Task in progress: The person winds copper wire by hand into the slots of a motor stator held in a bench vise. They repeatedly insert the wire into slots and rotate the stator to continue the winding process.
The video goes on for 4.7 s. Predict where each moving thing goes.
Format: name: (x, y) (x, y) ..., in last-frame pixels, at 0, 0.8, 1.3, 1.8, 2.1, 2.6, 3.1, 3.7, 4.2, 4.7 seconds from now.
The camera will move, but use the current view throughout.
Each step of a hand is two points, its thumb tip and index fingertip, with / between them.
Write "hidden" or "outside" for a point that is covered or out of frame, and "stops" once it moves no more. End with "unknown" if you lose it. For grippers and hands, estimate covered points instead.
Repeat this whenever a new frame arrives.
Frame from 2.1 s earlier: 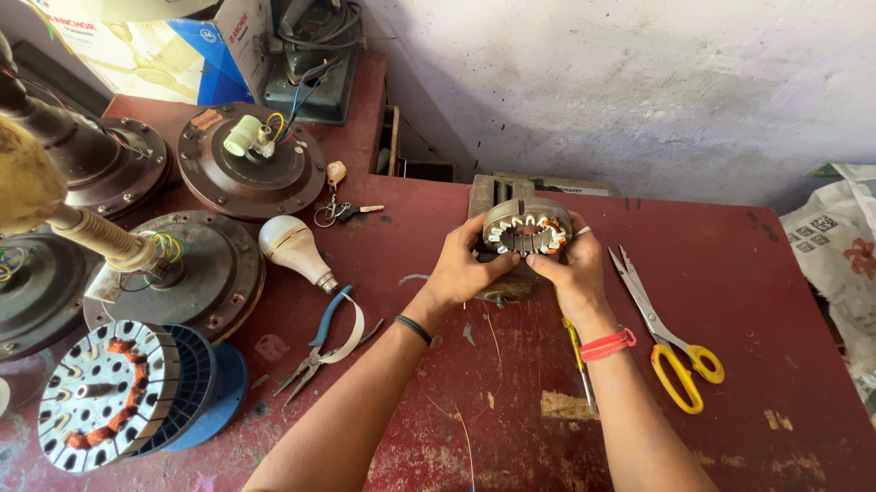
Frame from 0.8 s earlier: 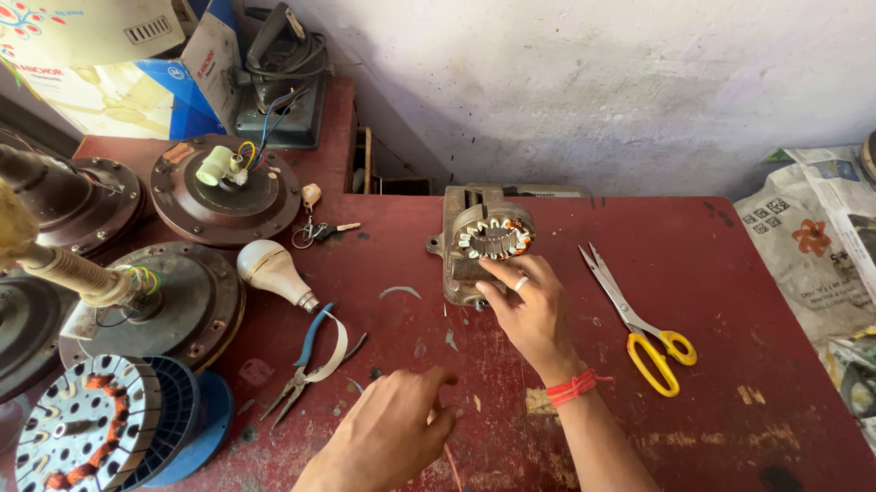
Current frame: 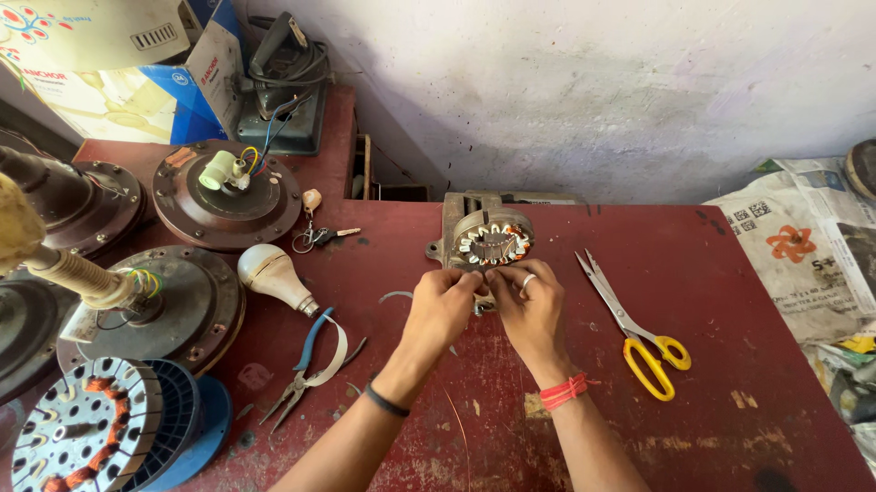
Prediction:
thin copper wire: (457, 410) (459, 412) (462, 418) (465, 335) (448, 347) (449, 337) (445, 348) (450, 341) (456, 336) (455, 334)
left hand: (474, 271)/(481, 291) (484, 273)/(495, 308) (482, 267)/(500, 320) (504, 347)/(471, 330) (423, 214)/(450, 202) (474, 199)/(490, 232) (467, 215)/(477, 232) (455, 262)/(487, 244) (487, 267)/(480, 242) (484, 267)/(478, 242)
right hand: (493, 274)/(494, 267) (501, 274)/(506, 265) (493, 283)/(482, 288) (483, 276)/(483, 272) (487, 277)/(487, 277) (480, 266)/(488, 263) (482, 279)/(484, 281) (473, 287)/(477, 294) (497, 269)/(499, 274) (497, 269)/(503, 263)

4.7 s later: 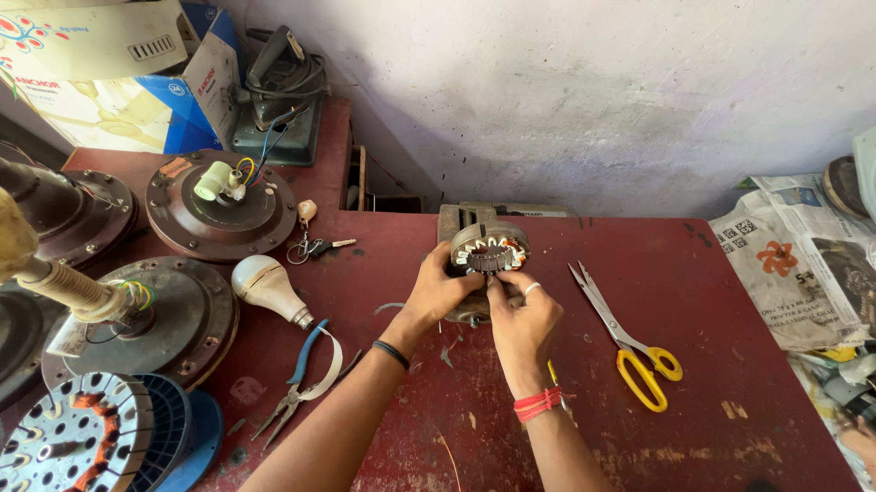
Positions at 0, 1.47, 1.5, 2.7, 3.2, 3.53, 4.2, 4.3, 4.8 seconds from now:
thin copper wire: (452, 344) (461, 323) (461, 323) (467, 327) (473, 333) (466, 342) (457, 371) stops
left hand: (480, 278)/(474, 253) (487, 281)/(479, 253) (487, 281)/(480, 253) (496, 279)/(486, 233) stops
right hand: (494, 280)/(499, 274) (466, 325)/(465, 328) (467, 326)/(466, 329) (465, 334)/(467, 335) (470, 344)/(471, 348) (464, 373)/(462, 372) (510, 285)/(526, 251) (502, 281)/(517, 241) (501, 277)/(510, 243)

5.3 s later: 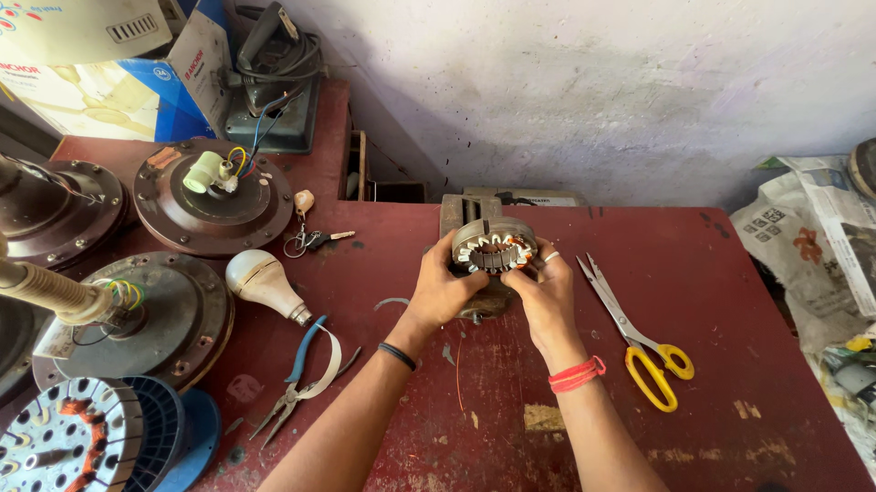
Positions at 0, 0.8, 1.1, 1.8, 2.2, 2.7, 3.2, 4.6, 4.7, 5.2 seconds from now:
thin copper wire: (458, 369) (458, 369) (466, 351) (466, 356) (462, 320) (459, 403) (466, 405) stops
left hand: (483, 275)/(484, 239) (472, 337)/(438, 287) (467, 422)/(465, 398) (463, 405)/(461, 434) (451, 324)/(463, 349) (463, 284)/(482, 303) (483, 279)/(497, 305) (498, 271)/(509, 306) (499, 274)/(511, 306) (475, 281)/(503, 316)
right hand: (506, 275)/(515, 240) (528, 292)/(538, 267) (484, 305)/(480, 283) (475, 306)/(477, 291) (480, 296)/(481, 287) (494, 287)/(499, 280) (505, 292)/(534, 266) (515, 274)/(498, 240) (516, 271)/(501, 244) (500, 283)/(495, 255)

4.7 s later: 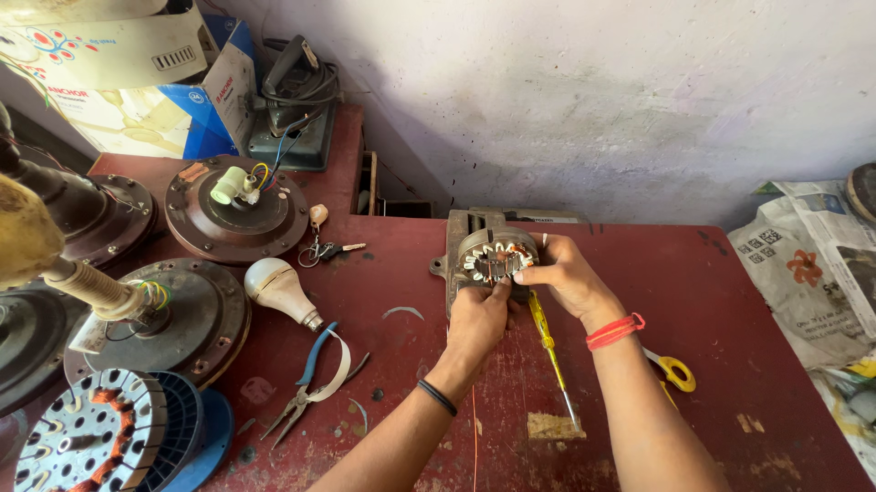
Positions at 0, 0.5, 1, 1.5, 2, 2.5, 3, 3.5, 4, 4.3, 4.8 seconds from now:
thin copper wire: (474, 410) (476, 410) (470, 422) (469, 430) (463, 443) (455, 449) (459, 447) (459, 447) (459, 447) (459, 447) (465, 373)
left hand: (506, 280)/(517, 310) (483, 286)/(510, 320) (480, 297)/(491, 328) (477, 313)/(483, 347) (475, 322)/(480, 359) (475, 328)/(474, 363) (498, 283)/(482, 241) (495, 284)/(489, 248) (495, 284)/(490, 247) (494, 285)/(489, 251) (497, 291)/(491, 260)
right hand: (522, 277)/(508, 252) (507, 288)/(502, 263) (500, 296)/(501, 261) (505, 288)/(505, 266) (503, 288)/(501, 267) (505, 290)/(504, 266) (505, 287)/(503, 269) (505, 286)/(505, 268) (508, 284)/(505, 274) (512, 288)/(525, 267) (446, 349)/(442, 355)

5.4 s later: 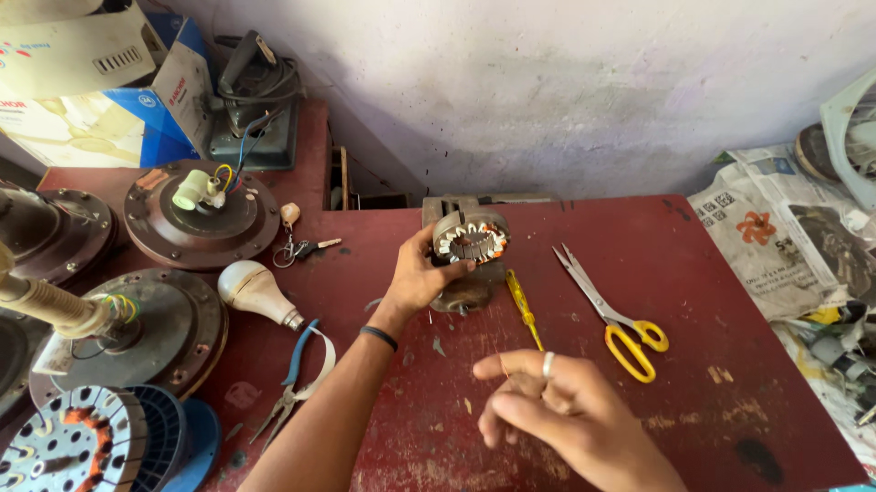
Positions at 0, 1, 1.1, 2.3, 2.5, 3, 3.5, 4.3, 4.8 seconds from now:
thin copper wire: (495, 369) (498, 368) (498, 366) (435, 321) (419, 318) (465, 327) (481, 341) stops
left hand: (473, 267)/(460, 224) (470, 266)/(459, 232) (468, 265)/(458, 234) (462, 274)/(455, 231) (407, 258)/(421, 260) (447, 261)/(465, 288) (466, 257)/(470, 285) (467, 250)/(465, 281) (469, 260)/(473, 285)
right hand: (504, 403)/(485, 380) (467, 291)/(471, 271) (465, 285)/(470, 266) (476, 251)/(481, 239) (475, 250)/(480, 239) (497, 266)/(514, 257) (500, 257)/(496, 222) (492, 260)/(479, 230) (484, 260)/(477, 237)

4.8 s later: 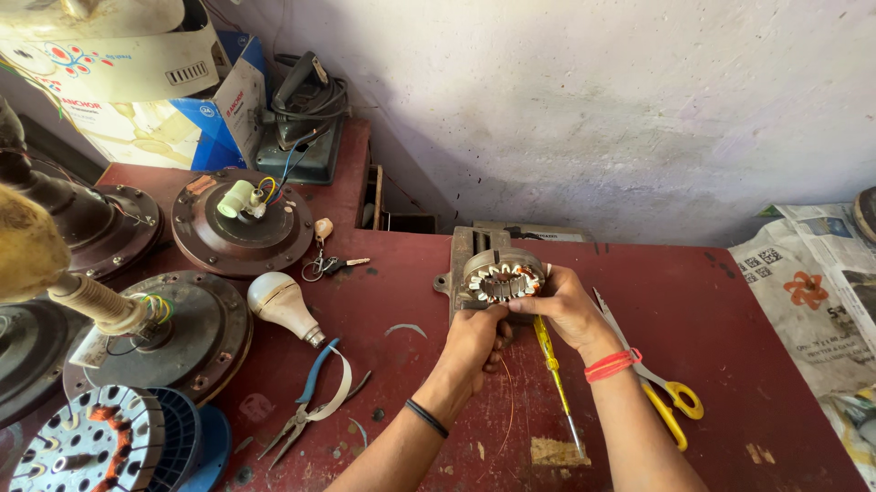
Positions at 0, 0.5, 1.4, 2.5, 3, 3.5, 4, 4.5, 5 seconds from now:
thin copper wire: (511, 390) (518, 396) (522, 400) (495, 406) stops
left hand: (500, 304)/(501, 332) (503, 307)/(509, 339) (500, 325)/(496, 351) (502, 304)/(487, 249) (499, 305)/(489, 266) (497, 305)/(487, 272) (492, 313)/(485, 279) (486, 302)/(479, 272) (501, 284)/(490, 261)
right hand: (516, 306)/(510, 281) (509, 304)/(509, 281) (510, 311)/(509, 285) (506, 311)/(507, 276) (508, 310)/(508, 277) (513, 307)/(509, 282) (509, 324)/(505, 297) (508, 309)/(501, 285) (511, 295)/(500, 266)

